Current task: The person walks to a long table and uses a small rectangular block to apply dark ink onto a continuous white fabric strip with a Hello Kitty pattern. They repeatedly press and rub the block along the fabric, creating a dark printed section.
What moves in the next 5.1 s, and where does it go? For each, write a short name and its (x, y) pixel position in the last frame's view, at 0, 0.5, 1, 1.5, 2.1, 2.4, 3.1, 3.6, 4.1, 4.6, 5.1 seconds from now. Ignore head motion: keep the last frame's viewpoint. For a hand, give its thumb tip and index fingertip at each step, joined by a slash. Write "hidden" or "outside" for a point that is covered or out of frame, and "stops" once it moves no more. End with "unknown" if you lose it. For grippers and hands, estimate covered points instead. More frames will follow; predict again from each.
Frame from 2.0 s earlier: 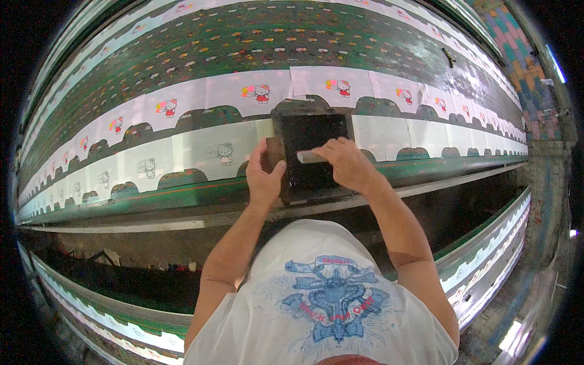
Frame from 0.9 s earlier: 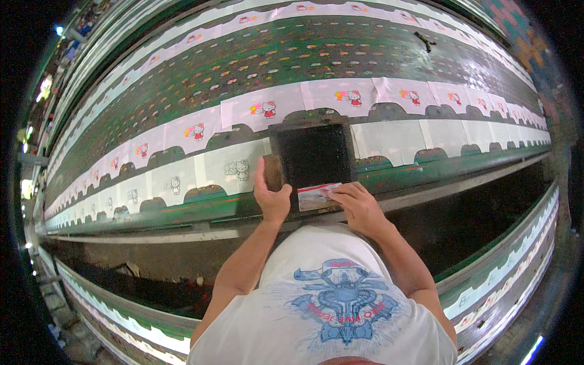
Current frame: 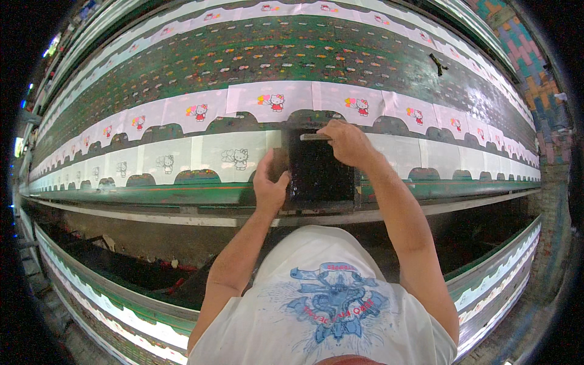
wooden screen-printing frame with black ink: (321, 168) (320, 168) (320, 165) (381, 164) (394, 166) (392, 166) (395, 160) (391, 161) (436, 167) (440, 168) (441, 170)
small rectangular squeegee with red stripe: (318, 137) (320, 180) (321, 201) (384, 199) (400, 195) (394, 162) (393, 187) (392, 195) (440, 193) (445, 193) (441, 146)
left hand: (286, 174)/(271, 150) (288, 174)/(274, 151) (289, 180)/(269, 150) (352, 179)/(335, 150) (369, 177)/(354, 150) (366, 171)/(351, 151) (370, 172)/(355, 149) (368, 177)/(352, 151) (418, 177)/(409, 152) (423, 177)/(414, 151) (424, 171)/(414, 151)
right hand: (333, 142)/(321, 134) (337, 187)/(322, 176) (337, 216)/(334, 197) (404, 204)/(407, 194) (406, 204)/(399, 195) (405, 165)/(396, 159) (402, 195)/(391, 184) (405, 203)/(399, 193) (447, 202)/(445, 192) (451, 198)/(447, 190) (449, 150)/(443, 144)

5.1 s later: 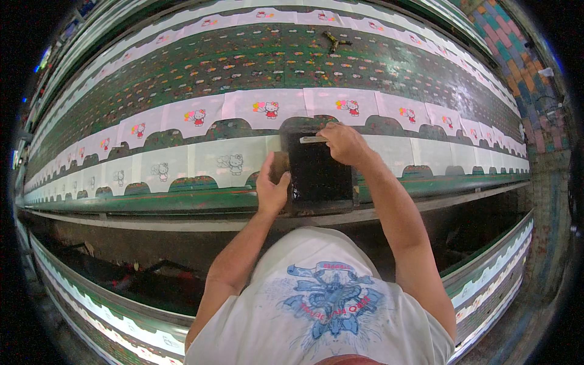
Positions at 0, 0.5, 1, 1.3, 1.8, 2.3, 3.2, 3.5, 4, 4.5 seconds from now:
wooden screen-printing frame with black ink: (319, 171) (319, 168) (329, 163) (371, 164) (386, 166) (388, 167) (389, 166) (388, 164) (416, 162) (433, 165)
small rectangular squeegee with red stripe: (317, 140) (318, 187) (331, 198) (377, 195) (392, 194) (387, 150) (389, 192) (390, 194) (417, 192) (439, 189)
left hand: (287, 174)/(272, 152) (289, 177)/(273, 155) (300, 184)/(280, 153) (346, 181)/(329, 152) (362, 179)/(346, 152) (363, 174)/(348, 152) (366, 173)/(351, 153) (367, 178)/(351, 151) (395, 177)/(383, 150) (417, 177)/(407, 153)
right hand: (330, 143)/(320, 137) (335, 193)/(320, 182) (350, 208)/(341, 195) (391, 206)/(385, 193) (400, 203)/(395, 193) (399, 154)/(390, 147) (397, 202)/(390, 189) (401, 203)/(403, 187) (433, 196)/(436, 184) (444, 201)/(445, 189)

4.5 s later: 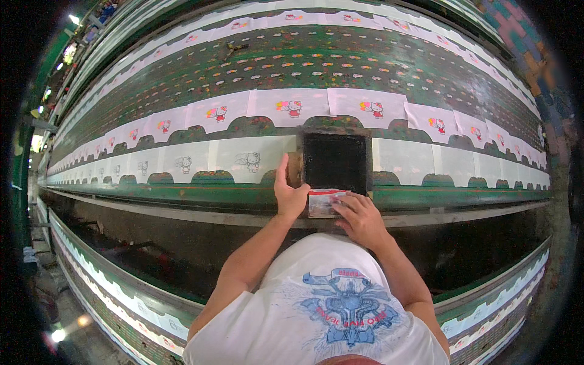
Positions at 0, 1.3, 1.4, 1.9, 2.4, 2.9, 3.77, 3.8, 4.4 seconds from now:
wooden screen-printing frame with black ink: (335, 170) (336, 172) (336, 172) (335, 168) (395, 169) (405, 172) (408, 179) (408, 180) (408, 172)
small rectangular squeegee with red stripe: (328, 203) (330, 189) (329, 196) (333, 203) (394, 203) (413, 202) (409, 165) (408, 170) (409, 202)
left hand: (304, 184)/(286, 154) (304, 175)/(291, 153) (304, 175)/(291, 153) (304, 181)/(287, 153) (366, 182)/(350, 151) (381, 184)/(365, 154) stops
right hand: (341, 221)/(336, 205) (346, 199)/(331, 185) (344, 207)/(329, 192) (357, 208)/(361, 192) (417, 207)/(421, 195) (414, 221)/(413, 207) (420, 172)/(409, 162) (420, 177)/(409, 167) (419, 216)/(418, 201)

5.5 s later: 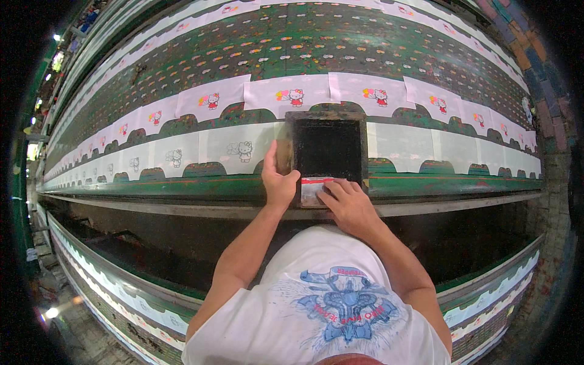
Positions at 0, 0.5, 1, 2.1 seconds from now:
wooden screen-printing frame with black ink: (328, 157) (331, 157) (329, 160) (394, 155)
small rectangular squeegee with red stripe: (322, 192) (328, 143) (325, 157) (393, 191)
left hand: (296, 170)/(277, 141) (302, 165)/(283, 139) (299, 164)/(284, 141) (363, 170)/(346, 138)
right hand: (330, 209)/(323, 193) (346, 146)/(334, 138) (344, 165)/(327, 153) (416, 203)/(420, 190)

